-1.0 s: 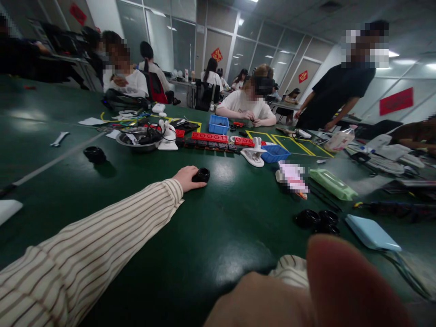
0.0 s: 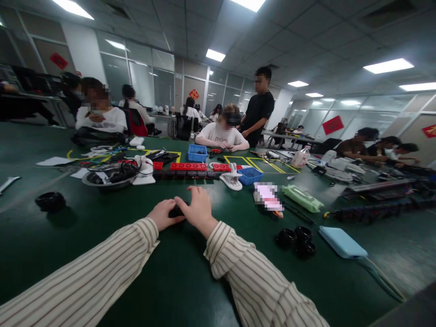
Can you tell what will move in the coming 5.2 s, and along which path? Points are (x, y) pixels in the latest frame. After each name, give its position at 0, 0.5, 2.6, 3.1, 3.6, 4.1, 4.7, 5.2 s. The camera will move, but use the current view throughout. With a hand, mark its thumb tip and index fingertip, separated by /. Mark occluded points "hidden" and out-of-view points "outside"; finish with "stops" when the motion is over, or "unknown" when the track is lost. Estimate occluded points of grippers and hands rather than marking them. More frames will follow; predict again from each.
right hand: (176, 197)/(186, 193) (176, 211)/(173, 205) unknown

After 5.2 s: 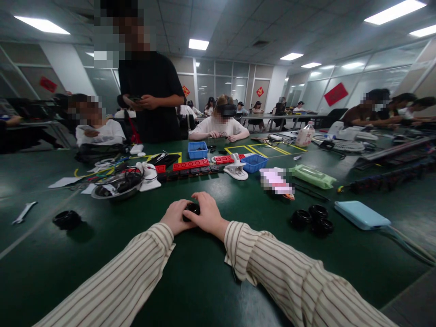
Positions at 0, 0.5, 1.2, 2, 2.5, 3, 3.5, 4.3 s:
right hand: (184, 213)/(191, 199) (191, 214)/(184, 210) (190, 214)/(188, 209) (190, 215)/(189, 211) (184, 215)/(192, 203) (192, 220)/(183, 215) (184, 216)/(192, 206) (185, 214)/(193, 204)

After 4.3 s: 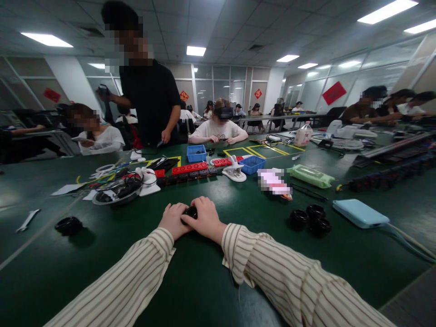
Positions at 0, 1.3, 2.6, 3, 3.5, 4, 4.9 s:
round black plastic part: (190, 213) (123, 222) (90, 220) (75, 216) (95, 217) (91, 220) (91, 220)
round black plastic part: (298, 219) (298, 219) (298, 219) (298, 219) (298, 219) (298, 219) (162, 226)
left hand: (192, 224)/(190, 212) (131, 224)/(123, 219) (101, 224)/(93, 212) (88, 214)/(74, 207) (101, 215)/(86, 210) (206, 273)/(210, 236) (165, 231)/(166, 219)
right hand: (183, 217)/(191, 207) (201, 207)/(202, 197) (201, 197)/(199, 194) (201, 196)/(199, 199) (202, 196)/(200, 200) (261, 176)/(259, 170) (160, 232)/(166, 218)

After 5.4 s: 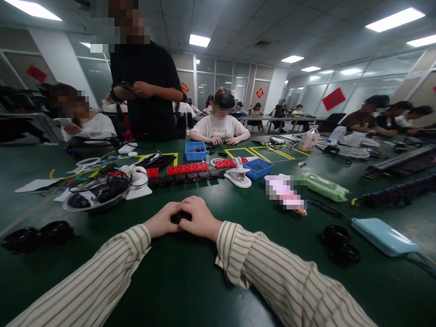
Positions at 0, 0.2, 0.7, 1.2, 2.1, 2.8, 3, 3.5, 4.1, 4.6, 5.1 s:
round black plastic part: (181, 217) (181, 216) (182, 217) (184, 220) (182, 221) (181, 225) (183, 221) (180, 225) (182, 223) (181, 223) (180, 227)
left hand: (183, 226)/(188, 211) (185, 230)/(186, 208) (186, 225)/(181, 217) (190, 228)/(182, 208) (191, 235)/(185, 211) (188, 233)/(188, 214) (189, 234)/(184, 214) (187, 232)/(186, 217) (188, 232)/(186, 220) (188, 234)/(187, 213) (185, 233)/(188, 220)
right hand: (178, 220)/(176, 214) (175, 219)/(177, 206) (177, 217)/(182, 209) (179, 212)/(188, 199) (179, 216)/(181, 203) (179, 222)/(176, 219) (175, 221)/(182, 209) (181, 225)/(175, 224) (180, 216)/(187, 214) (175, 220)/(182, 209) (180, 224)/(177, 223)

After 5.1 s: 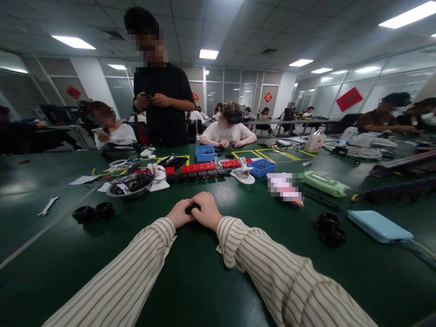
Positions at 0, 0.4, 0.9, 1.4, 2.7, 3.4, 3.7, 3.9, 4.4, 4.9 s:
right hand: (193, 207)/(191, 206) (190, 202)/(196, 198) (192, 205)/(188, 201) (191, 204)/(194, 202) (190, 203)/(196, 196) (191, 204)/(194, 192) (192, 201)/(197, 199) (193, 205)/(190, 197) (191, 202)/(197, 195) (192, 206)/(190, 193)

